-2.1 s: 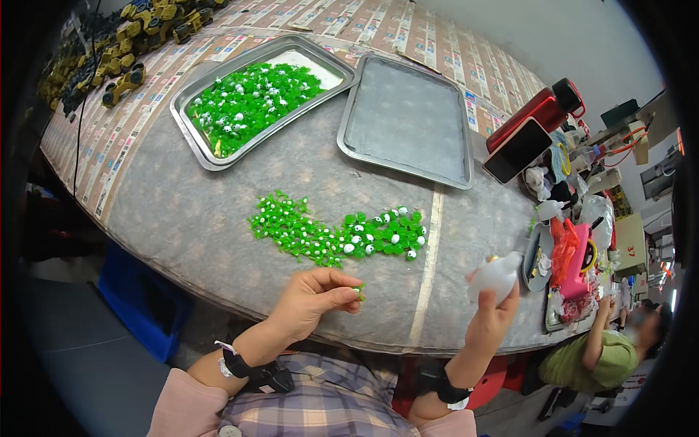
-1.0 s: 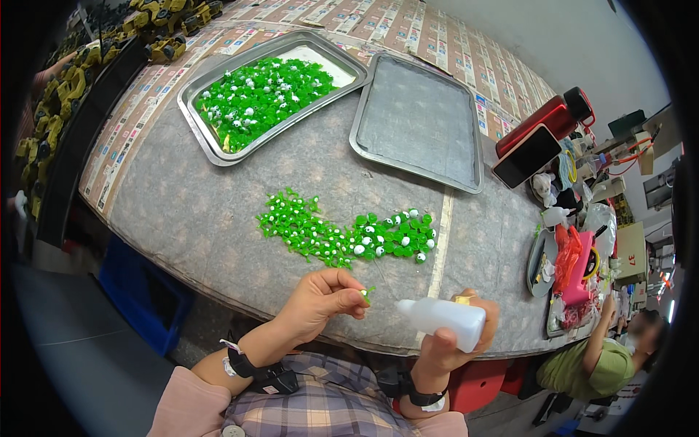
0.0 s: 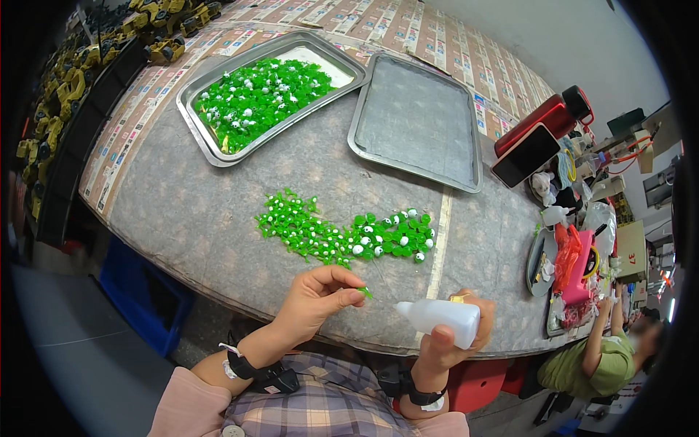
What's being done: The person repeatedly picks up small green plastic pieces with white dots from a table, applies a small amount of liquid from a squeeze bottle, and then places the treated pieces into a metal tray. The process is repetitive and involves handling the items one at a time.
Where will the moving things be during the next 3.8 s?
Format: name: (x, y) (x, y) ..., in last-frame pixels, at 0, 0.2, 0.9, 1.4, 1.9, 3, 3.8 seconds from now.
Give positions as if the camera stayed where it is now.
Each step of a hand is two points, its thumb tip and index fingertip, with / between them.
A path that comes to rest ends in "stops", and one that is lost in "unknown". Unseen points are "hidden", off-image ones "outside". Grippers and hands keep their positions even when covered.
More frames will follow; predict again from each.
translucent squeeze bottle: (443, 320) (475, 312) (491, 269) stops
small green plastic body with white dot: (365, 292) (364, 291) (364, 288) (362, 290) (368, 303) (372, 305) (370, 296)
green and white plastic toy head: (419, 257) (419, 257) (419, 257) (421, 259) (377, 309) (380, 300) (382, 299)
right hand: (441, 335)/(458, 308) (481, 319)/(491, 296) (503, 275)/(521, 269) (417, 268)/(426, 260) (383, 316)/(388, 301) (382, 306)/(381, 289) (380, 307)/(389, 294)

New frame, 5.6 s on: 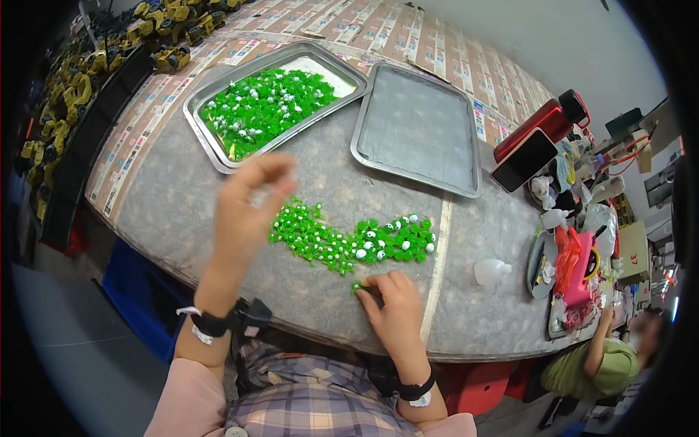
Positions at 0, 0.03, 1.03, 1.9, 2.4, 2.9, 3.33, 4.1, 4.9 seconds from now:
translucent squeeze bottle: (490, 272) (490, 272) (501, 274) (452, 326) (440, 321) (451, 316) (452, 324) (504, 266) (493, 274)
small green plastic body with white dot: (356, 286) (355, 286) (361, 298) (372, 305) (372, 306) (373, 302) (373, 301) (342, 272) (320, 266)
left hand: (287, 182)/(284, 166) (306, 205)/(305, 190) (357, 298)/(361, 292) (363, 303)/(366, 300) (363, 302)/(367, 301) (364, 302)/(367, 302) (365, 305)/(364, 298) (336, 277)/(334, 269) (314, 266)/(314, 259)
right hand: (366, 293)/(373, 288) (364, 292)/(372, 288) (484, 274)/(501, 262) (426, 350)/(469, 308) (407, 339)/(455, 304) (430, 336)/(470, 300) (432, 340)/(464, 305) (495, 269)/(508, 259) (366, 257)/(368, 252)

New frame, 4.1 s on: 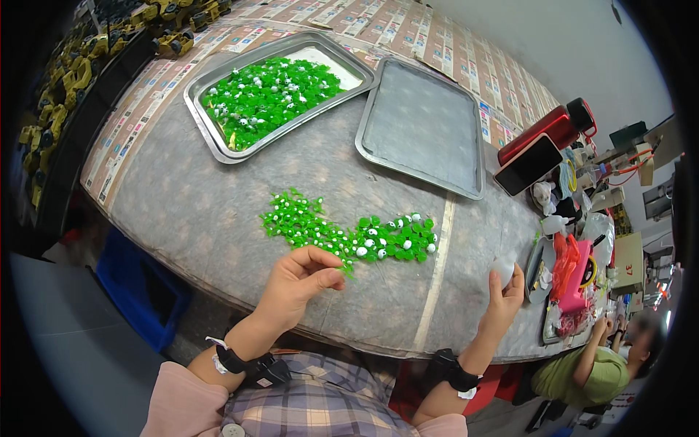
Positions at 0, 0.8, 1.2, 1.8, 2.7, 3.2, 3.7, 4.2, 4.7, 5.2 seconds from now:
small green plastic body with white dot: (343, 270) (321, 262) (329, 268) (364, 300) (364, 296) (368, 297) (372, 309) (365, 305) hidden hidden
green and white plastic toy head: (362, 251) (362, 256) (362, 258) (372, 304) (379, 300) (376, 301) (380, 309) (373, 305) hidden hidden
left hand: (337, 275)/(334, 266) (314, 263)/(314, 255) (325, 272)/(324, 263) (357, 303)/(356, 296) (355, 295)/(356, 289) (359, 301)/(361, 295) (362, 314)/(362, 305) (359, 312)/(356, 305) (320, 205)/(314, 192) (351, 268)/(349, 259)
right hand: (495, 273)/(508, 263) (367, 254)/(369, 250) (370, 269)/(373, 257) (377, 312)/(375, 293) (379, 309)/(384, 292) (379, 310)/(384, 296) (384, 313)/(380, 296) (377, 309)/(376, 294) (401, 285)/(407, 280) (504, 288)/(506, 283)

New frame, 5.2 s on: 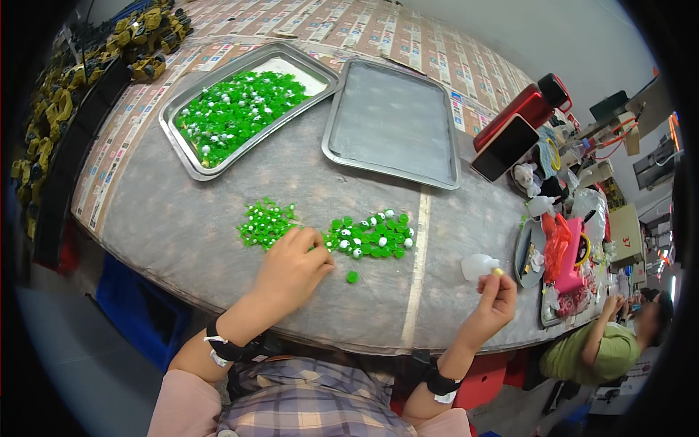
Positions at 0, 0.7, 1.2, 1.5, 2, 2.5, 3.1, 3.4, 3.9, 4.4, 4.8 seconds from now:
translucent squeeze bottle: (477, 267) (492, 267) (480, 288) (453, 309) (420, 318) (421, 314) (431, 319) (424, 317) (493, 259) (489, 269) (489, 269)
small green plastic body with white dot: hidden hidden (349, 291) (353, 298) (354, 300) (354, 299) (353, 297) (354, 298) (335, 285) (330, 277) (341, 280)
left hand: (329, 270)/(326, 262) (325, 262)/(322, 258) (340, 290)/(346, 284) (345, 297)/(350, 291) (346, 300)/(350, 298) (345, 300)/(348, 299) (345, 300)/(345, 295) (344, 301)/(345, 294) (327, 289)/(324, 281) (323, 282)/(322, 273) (331, 282)/(336, 275)
right hand: (490, 277)/(492, 272) (485, 268)/(492, 262) (483, 303)/(495, 278) (448, 327)/(474, 288) (388, 338)/(438, 300) (387, 332)/(437, 298) (407, 335)/(446, 301) (396, 335)/(437, 300) (490, 262)/(504, 254) (495, 274)/(513, 267) (364, 286)/(359, 277)

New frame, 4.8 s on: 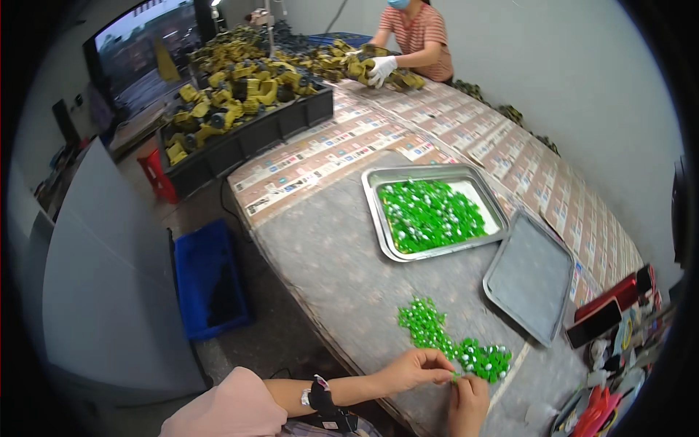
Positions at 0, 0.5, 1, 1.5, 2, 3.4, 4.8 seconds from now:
small green plastic body with white dot: (454, 377) (459, 388) (452, 384) (450, 390) (448, 401) hidden hidden
green and white plastic toy head: (459, 383) (463, 389) (462, 392) (453, 393) (448, 402) hidden hidden
left hand: (448, 376)/(451, 373) (452, 388)/(457, 384) (444, 384)/(445, 380) (444, 391)/(446, 386) (443, 401)/(445, 395) (448, 353)/(450, 348) (443, 374)/(451, 371)
right hand: (461, 388)/(461, 381) (462, 395)/(473, 387) (462, 397)/(473, 387) (453, 400)/(462, 389) (451, 405)/(453, 393) (449, 397)/(453, 389) (540, 411)/(551, 406)

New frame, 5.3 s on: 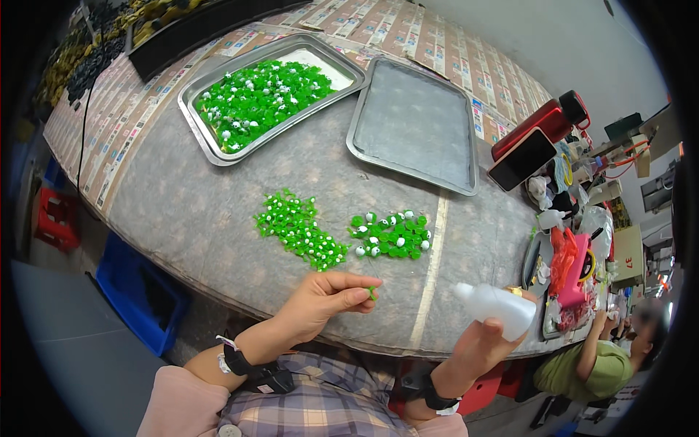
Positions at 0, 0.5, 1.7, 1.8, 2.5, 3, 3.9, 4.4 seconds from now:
translucent squeeze bottle: (499, 309) (449, 322) (453, 319) (453, 319) (500, 287) (492, 275) stops
small green plastic body with white dot: (371, 293) (371, 297) (367, 293) (368, 293) (356, 283) (332, 259) (338, 283) (360, 292)
green and white plastic toy head: (359, 250) (359, 250) (359, 250) (359, 250) (359, 250) (359, 250) (368, 275) (370, 297)
left hand: (363, 292)/(375, 284) (362, 295)/(366, 293) (361, 295)/(364, 292) (361, 295)/(364, 291) (348, 287)/(349, 278) (322, 260)/(323, 252) (331, 284)/(335, 276) (349, 292)/(351, 286)
right hand: (501, 328)/(514, 293) (429, 347)/(467, 308) (447, 337)/(470, 301) (446, 337)/(468, 301) (498, 289)/(509, 277) (508, 277)/(526, 269) (369, 281)/(376, 269) (373, 304)/(374, 288)

